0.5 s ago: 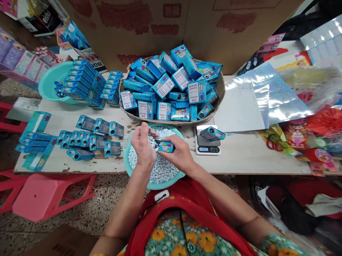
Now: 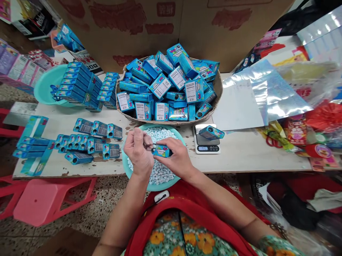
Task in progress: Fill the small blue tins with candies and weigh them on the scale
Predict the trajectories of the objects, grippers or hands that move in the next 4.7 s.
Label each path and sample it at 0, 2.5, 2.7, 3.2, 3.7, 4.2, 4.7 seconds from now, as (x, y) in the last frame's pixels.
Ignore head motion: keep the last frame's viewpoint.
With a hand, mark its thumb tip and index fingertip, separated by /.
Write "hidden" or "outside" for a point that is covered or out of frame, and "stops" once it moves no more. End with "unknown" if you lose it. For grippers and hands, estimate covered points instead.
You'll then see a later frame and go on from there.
small blue tin: (161, 151) (214, 135) (214, 136) (120, 162) (81, 163) (83, 160) (83, 160)
small blue tin: (175, 96) (175, 96) (175, 96) (175, 96) (171, 97) (187, 95) (185, 149)
left hand: (141, 128)/(146, 136) (146, 149)/(143, 151) (163, 145)/(162, 141) (124, 165)/(114, 159) (89, 165)/(75, 166) (147, 154)/(138, 145) (152, 142)/(152, 144)
right hand: (153, 155)/(155, 144) (236, 143)/(231, 139) (216, 139)/(223, 133) (173, 130)/(177, 115) (170, 101)/(172, 94) (187, 91)/(191, 85) (180, 152)/(185, 140)

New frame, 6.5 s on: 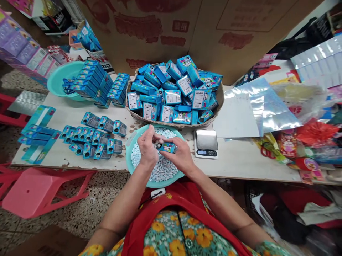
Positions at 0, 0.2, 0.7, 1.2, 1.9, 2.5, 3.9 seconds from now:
small blue tin: (167, 148) (166, 146) (182, 150) (179, 147) (164, 151) (164, 145) (218, 134)
small blue tin: (150, 99) (150, 99) (150, 99) (150, 99) (150, 99) (150, 99) (147, 87)
left hand: (152, 126)/(159, 139) (154, 126)/(161, 136) (171, 137)/(172, 136) (159, 136)/(158, 141) (149, 125)/(151, 134) (147, 123)/(150, 131) (159, 99)/(161, 93)
right hand: (160, 152)/(164, 142) (160, 150)/(164, 142) (179, 154)/(183, 144) (175, 151)/(178, 142) (160, 153)/(162, 144) (160, 149)/(162, 141) (216, 136)/(220, 132)

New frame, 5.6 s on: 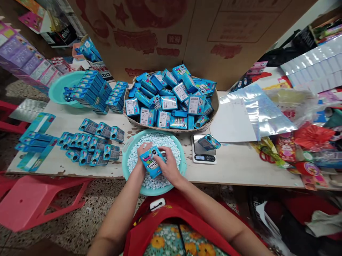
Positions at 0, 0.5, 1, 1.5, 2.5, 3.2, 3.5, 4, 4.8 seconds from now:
small blue tin: (153, 161) (158, 153) (164, 156) (161, 156) (163, 154) (179, 154) (175, 153) (161, 157) (162, 153)
right hand: (157, 155)/(159, 148) (153, 161)/(157, 148) (160, 160)/(165, 152) (158, 159)/(160, 150) (158, 157)/(161, 148) (176, 159)/(179, 148) (173, 158)/(176, 150) (156, 162)/(158, 152) (158, 159)/(161, 150)

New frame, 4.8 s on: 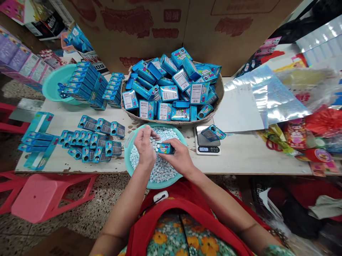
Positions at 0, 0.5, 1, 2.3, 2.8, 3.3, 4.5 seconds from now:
small blue tin: (213, 133) (213, 133) (213, 133) (216, 132) (216, 133) (175, 148) (217, 133)
small blue tin: (164, 148) (163, 146) (182, 150) (202, 160) stops
left hand: (145, 127)/(150, 134) (146, 126)/(151, 130) (161, 134)/(159, 133) (151, 129)/(153, 134) (151, 129)/(154, 135) (162, 123)/(165, 136) (161, 135)/(159, 136)
right hand: (160, 154)/(162, 145) (159, 153)/(162, 143) (179, 157)/(183, 144) (218, 134)/(232, 126) (211, 133)/(219, 128) (171, 151)/(174, 142) (241, 144)/(240, 142)

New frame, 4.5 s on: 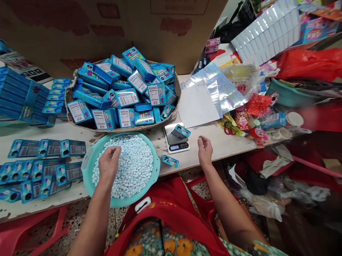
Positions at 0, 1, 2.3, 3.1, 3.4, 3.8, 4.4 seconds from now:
small blue tin: (181, 132) (184, 131) (124, 162) (71, 183) stops
small blue tin: (169, 161) (169, 161) (169, 161) (174, 157) (177, 135) stops
left hand: (120, 148)/(120, 149) (183, 133)/(189, 124) (106, 181)/(102, 162) (76, 184)/(58, 182) (137, 164)/(134, 154) (127, 150)/(125, 153) (109, 146)/(109, 153)
right hand: (200, 140)/(200, 136) (199, 156)/(198, 155) (121, 174)/(124, 158) (173, 160)/(177, 152) (177, 137)/(181, 130) (198, 139)/(201, 136) (195, 136)/(193, 135)

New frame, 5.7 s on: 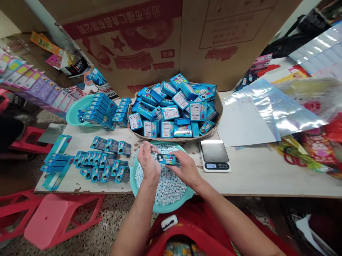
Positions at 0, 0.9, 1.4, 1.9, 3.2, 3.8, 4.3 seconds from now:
small blue tin: (167, 159) (222, 150) (221, 152) (221, 152) (180, 160) (138, 186) (74, 189)
left hand: (148, 141)/(152, 149) (162, 154)/(160, 153) unknown
right hand: (167, 164)/(169, 156) (222, 154)/(228, 149) (252, 170)/(252, 168) (246, 170)/(246, 168) (179, 171)/(182, 160) (142, 199)/(143, 177) unknown

